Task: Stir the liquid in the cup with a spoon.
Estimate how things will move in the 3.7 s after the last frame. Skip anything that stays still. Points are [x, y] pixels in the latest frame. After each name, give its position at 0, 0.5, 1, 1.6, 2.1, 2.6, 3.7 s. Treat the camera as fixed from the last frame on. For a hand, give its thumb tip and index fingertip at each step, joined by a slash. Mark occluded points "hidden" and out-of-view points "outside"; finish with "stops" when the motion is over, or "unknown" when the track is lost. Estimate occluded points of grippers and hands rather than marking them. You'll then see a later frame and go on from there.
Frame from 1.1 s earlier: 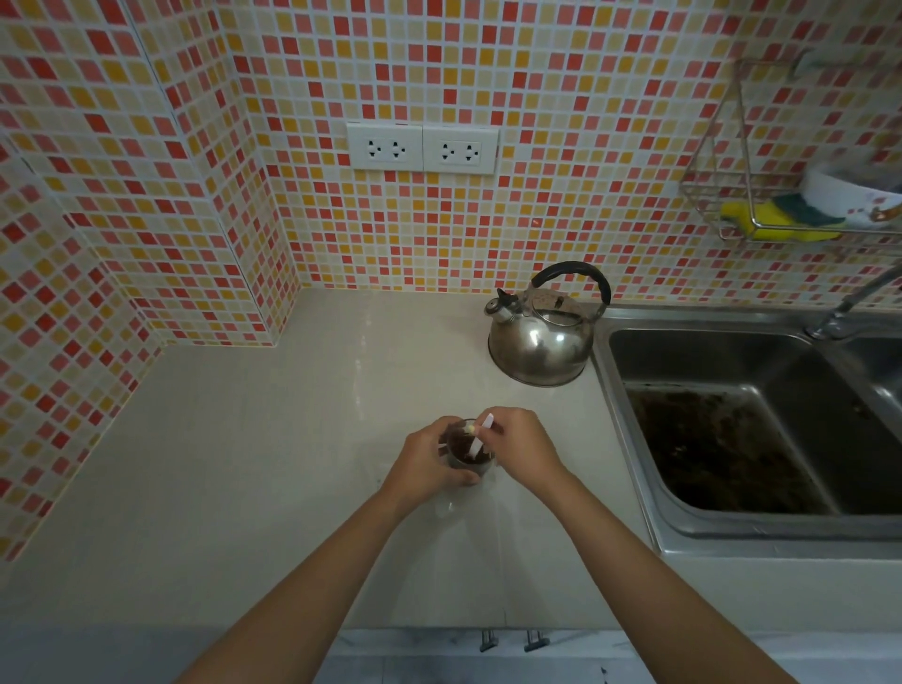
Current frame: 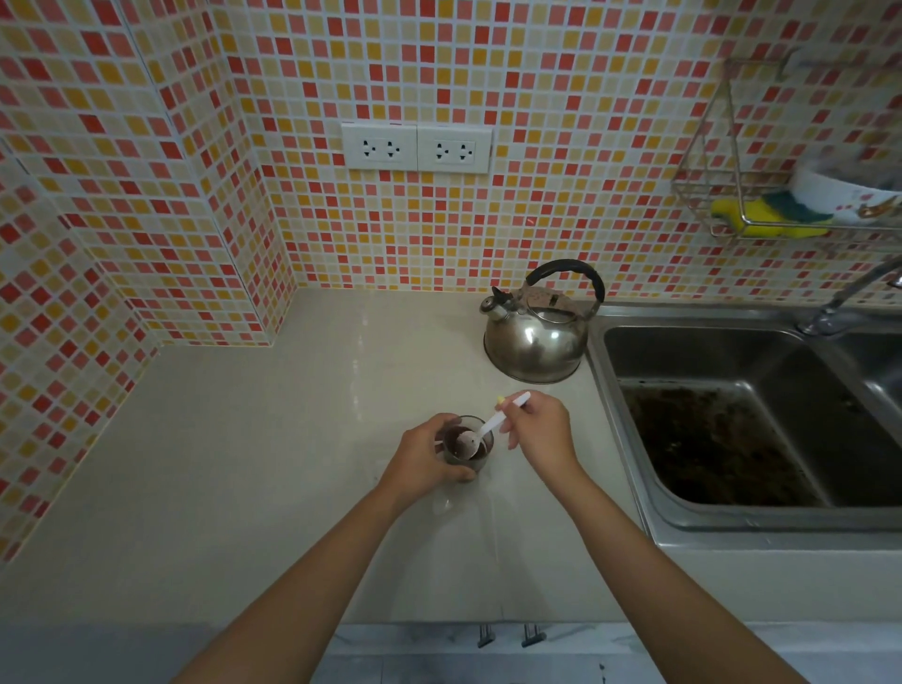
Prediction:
white plastic spoon: [492, 424] [480, 434] [484, 436] [476, 437] [489, 436] [477, 426] [470, 435]
right hand: [509, 404]/[499, 410] [480, 422]/[475, 436] [483, 417]/[480, 433] [476, 422]/[473, 435] [492, 420]/[487, 433] [478, 420]/[473, 427] [469, 422]/[464, 432]

